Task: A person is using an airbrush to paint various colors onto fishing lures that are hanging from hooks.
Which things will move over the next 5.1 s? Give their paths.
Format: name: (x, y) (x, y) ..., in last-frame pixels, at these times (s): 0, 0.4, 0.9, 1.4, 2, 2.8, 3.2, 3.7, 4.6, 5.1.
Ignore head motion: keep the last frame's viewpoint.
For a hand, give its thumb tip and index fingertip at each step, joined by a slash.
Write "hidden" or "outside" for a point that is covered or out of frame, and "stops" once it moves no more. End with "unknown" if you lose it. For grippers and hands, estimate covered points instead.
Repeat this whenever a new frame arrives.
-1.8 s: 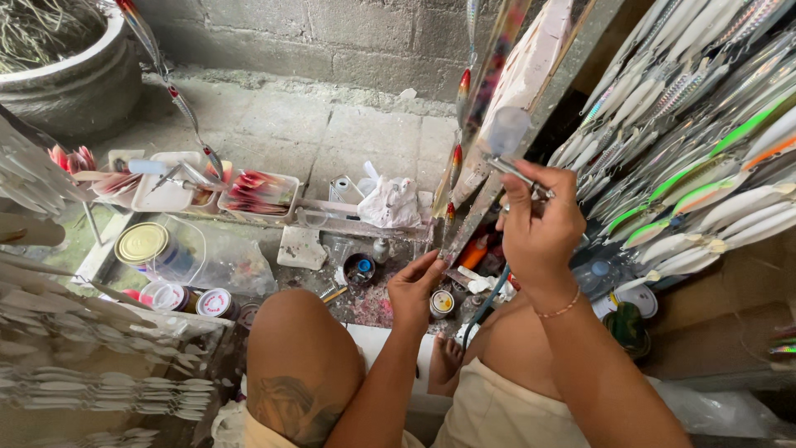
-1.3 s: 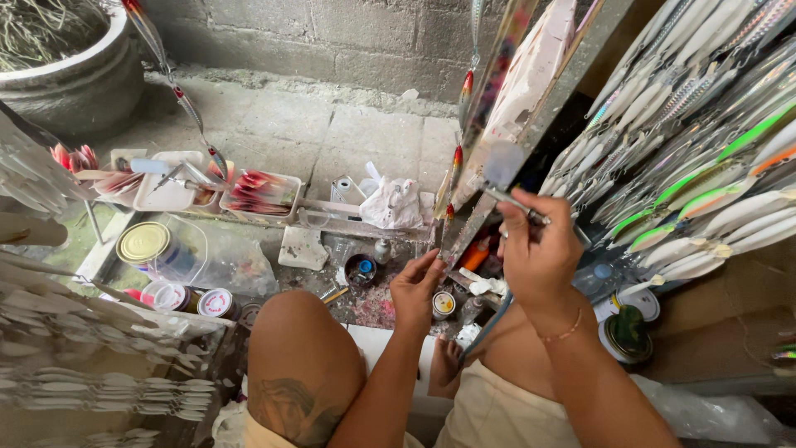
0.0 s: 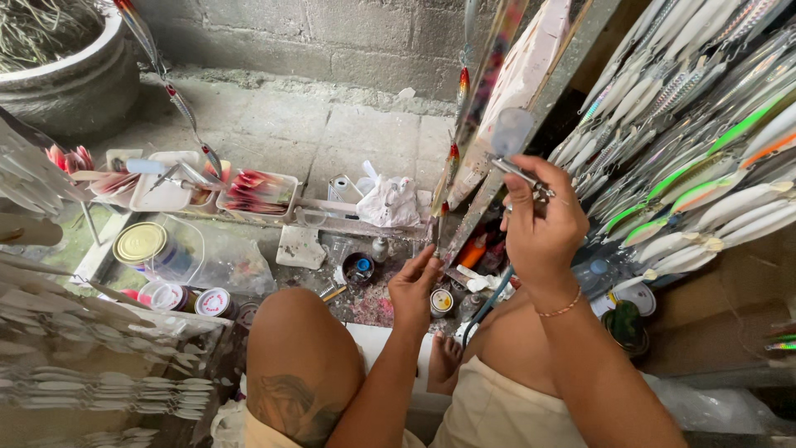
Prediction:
silver airbrush with plastic cup: (517, 172) (518, 188) (501, 215) (500, 223) (496, 233) (496, 257) (483, 268) (482, 258) (491, 238) (484, 247)
right hand: (519, 182)/(524, 172) (519, 195)/(528, 189) (504, 224)/(508, 218) (504, 233)/(509, 225) (497, 240)/(502, 232) (499, 269)/(506, 261) (486, 279)/(491, 271) (481, 261)/(494, 255) (488, 245)/(497, 237) (480, 251)/(491, 245)

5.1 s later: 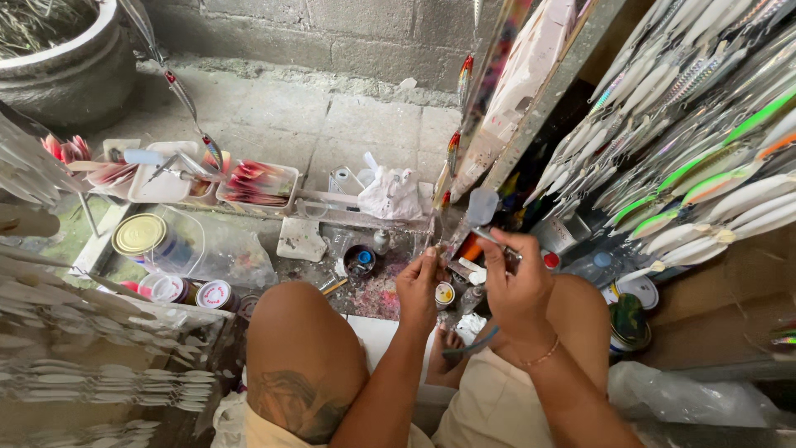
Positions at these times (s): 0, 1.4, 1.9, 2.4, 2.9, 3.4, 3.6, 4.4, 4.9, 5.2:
silver airbrush with plastic cup: (490, 239) (503, 218) (502, 209) (502, 209) (495, 234) (487, 256) (502, 204) (488, 253) (486, 248) (498, 217)
left hand: (433, 257)/(442, 253) (422, 253)/(445, 270) (426, 253)/(446, 265) (427, 254)/(446, 262) (434, 258)/(438, 256) (440, 259)/(436, 255) (442, 259)/(438, 254) (445, 259)/(435, 255) stops
right hand: (486, 243)/(497, 236) (499, 221)/(507, 212) (499, 218)/(510, 210) (499, 218)/(509, 212) (494, 239)/(503, 234) (489, 263)/(495, 255) (499, 211)/(508, 206) (491, 259)/(497, 253) (486, 252)/(496, 247) (492, 227)/(503, 222)

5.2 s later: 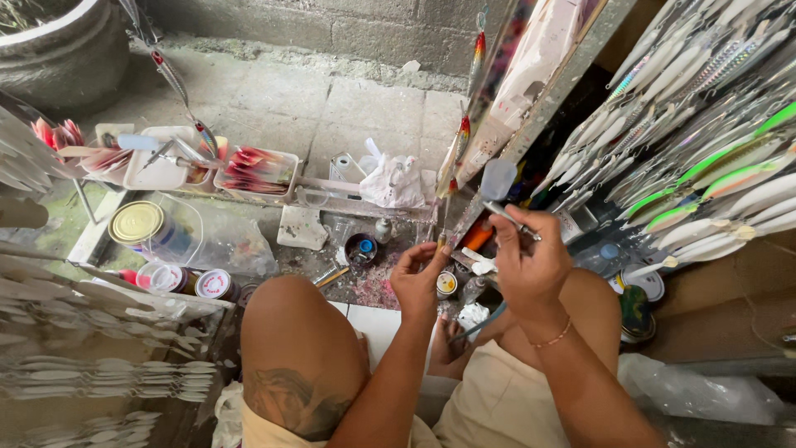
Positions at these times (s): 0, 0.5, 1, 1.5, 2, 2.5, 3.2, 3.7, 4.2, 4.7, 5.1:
silver airbrush with plastic cup: (505, 214) (500, 210) (424, 163) (399, 171) stops
string of five red and silver lures: (476, 67) (469, 65) (450, 60) (467, 63) (459, 62) (449, 68) (441, 58) (488, 41) (360, 18) (361, 6) (352, 14)
small wooden-handled hook tool: (442, 244) (441, 245) (405, 248) (415, 238) (409, 224) (398, 234) (396, 232) (416, 223) (363, 217) (365, 213) (349, 207)
dark needle-nose pliers: hidden hidden hidden (381, 320) (416, 226) outside outside outside outside outside outside
left hand: (450, 254)/(435, 249) (442, 255)/(439, 252) (399, 249)/(410, 254) (409, 246)/(421, 246) (409, 236)/(408, 231) (408, 244)/(399, 234) (407, 243)/(397, 233) (419, 241)/(416, 227) (372, 234)/(366, 226) (371, 231)/(365, 220) (356, 201)/(353, 196)
right hand: (498, 222)/(509, 217) (495, 220)/(506, 214) (422, 169)/(426, 160) (405, 208)/(411, 204) (413, 238)/(424, 237) outside outside outside outside outside outside

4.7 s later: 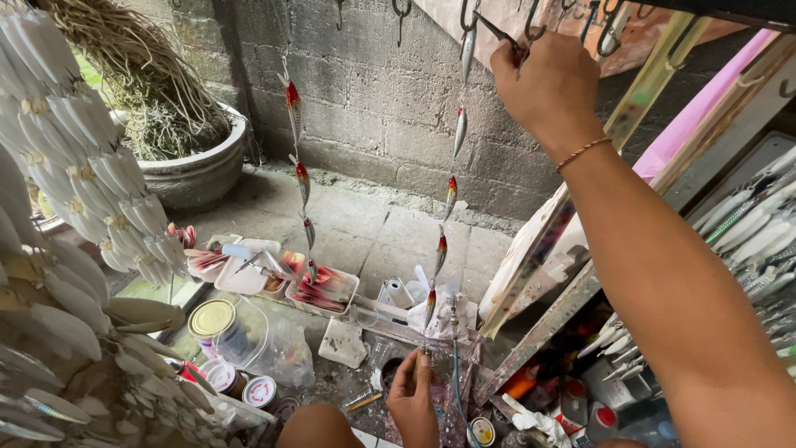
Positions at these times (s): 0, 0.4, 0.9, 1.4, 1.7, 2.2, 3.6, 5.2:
string of five red and silver lures: (450, 197) (437, 192) (445, 137) (443, 180) stops
string of four red-headed lures: (302, 183) (302, 183) (302, 183) (309, 155) (331, 179) (369, 195) (548, 204) (525, 175)
small wooden-handled hook tool: (423, 351) (409, 343) (395, 285) (264, 203) (237, 52) (197, 28) (570, 33) hidden
dark needle-nose pliers: (507, 42) (485, 87) (356, 83) (327, 75) (327, 65) (418, 72) (684, 69) (520, 269)
left hand: (427, 371)/(422, 357) (417, 339)/(414, 332) (421, 293)/(415, 295) (298, 172)/(290, 157) (279, 44)/(274, 48) (244, 19)/(240, 18) (608, 44)/(592, 52) unknown
right hand: (507, 54)/(530, 89) (485, 98)/(492, 123) (361, 102)/(366, 119) (300, 95)/(287, 88) (298, 83)/(295, 89) (391, 96)/(391, 93) (602, 98)/(607, 90) (489, 273)/(490, 272)

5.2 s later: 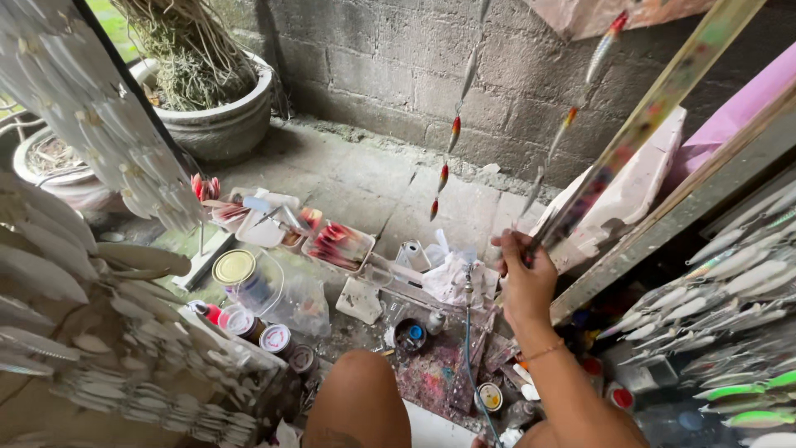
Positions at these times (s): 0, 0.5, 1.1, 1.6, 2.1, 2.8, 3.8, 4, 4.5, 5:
string of four red-headed lures: (561, 134) (579, 137) (577, 138) (583, 144) (584, 141) (558, 174) (542, 177) (550, 172) stops
small wooden-handled hook tool: hidden hidden hidden (489, 349) (489, 351) (483, 338) (459, 311) (463, 317) (457, 322) (456, 320)
dark needle-nose pliers: (537, 240) (556, 268) (544, 271) (557, 279) (552, 279) hidden (434, 437) stops
small crumpled white tissue: (529, 389) (529, 389) (529, 389) (529, 389) (529, 389) (529, 389) (564, 382) (518, 323) (591, 40) (594, 70)
right hand: (506, 243)/(508, 241) (525, 269)/(526, 264) (513, 286)/(513, 285) (523, 287)/(527, 285) (521, 288)/(524, 284) (514, 289)/(492, 303) (578, 400)/(579, 406) (532, 344)/(544, 329) (623, 23)/(620, 18) (610, 66)/(630, 58)

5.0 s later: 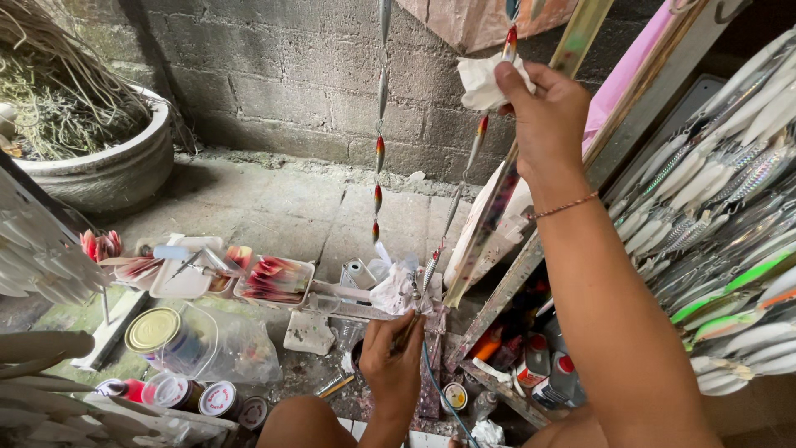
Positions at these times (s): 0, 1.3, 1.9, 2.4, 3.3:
small wooden-handled hook tool: (409, 330) (421, 320) (426, 320) (428, 320) (413, 317)
small crumpled white tissue: (486, 81) (482, 218) (479, 224) (461, 279) (521, 376)
left hand: (427, 331)/(414, 321) (434, 334)/(429, 317) (436, 332)/(432, 318) (435, 333)/(434, 319) (415, 335)/(415, 318)
right hand: (499, 76)/(513, 68) (485, 217)/(479, 215) (464, 219)/(457, 219) (453, 276)/(450, 285) (525, 408)/(525, 414)

